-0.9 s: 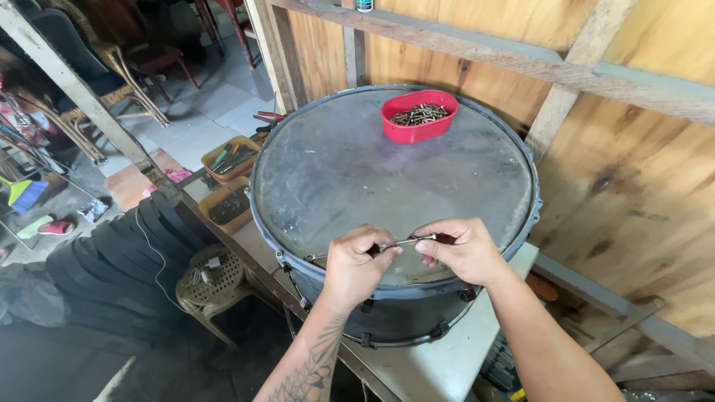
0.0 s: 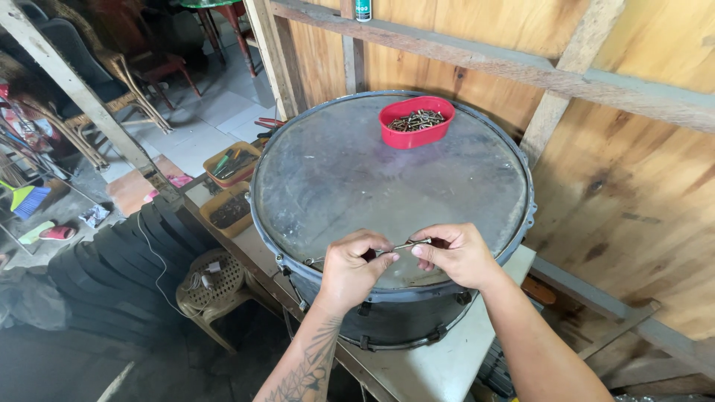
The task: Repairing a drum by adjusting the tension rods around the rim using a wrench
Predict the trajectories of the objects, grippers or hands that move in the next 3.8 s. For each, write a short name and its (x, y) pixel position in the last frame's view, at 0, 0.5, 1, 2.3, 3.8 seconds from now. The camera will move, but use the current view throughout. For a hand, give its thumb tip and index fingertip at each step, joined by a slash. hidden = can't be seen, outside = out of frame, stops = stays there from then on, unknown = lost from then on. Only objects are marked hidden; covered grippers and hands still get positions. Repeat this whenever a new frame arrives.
metal tension rod: (403, 246) (404, 246) (407, 242) (407, 244) (411, 119)
right hand: (414, 251)/(412, 242) (414, 252)/(410, 242) (415, 249)/(412, 239) (415, 251)/(412, 240) (412, 120)/(415, 113)

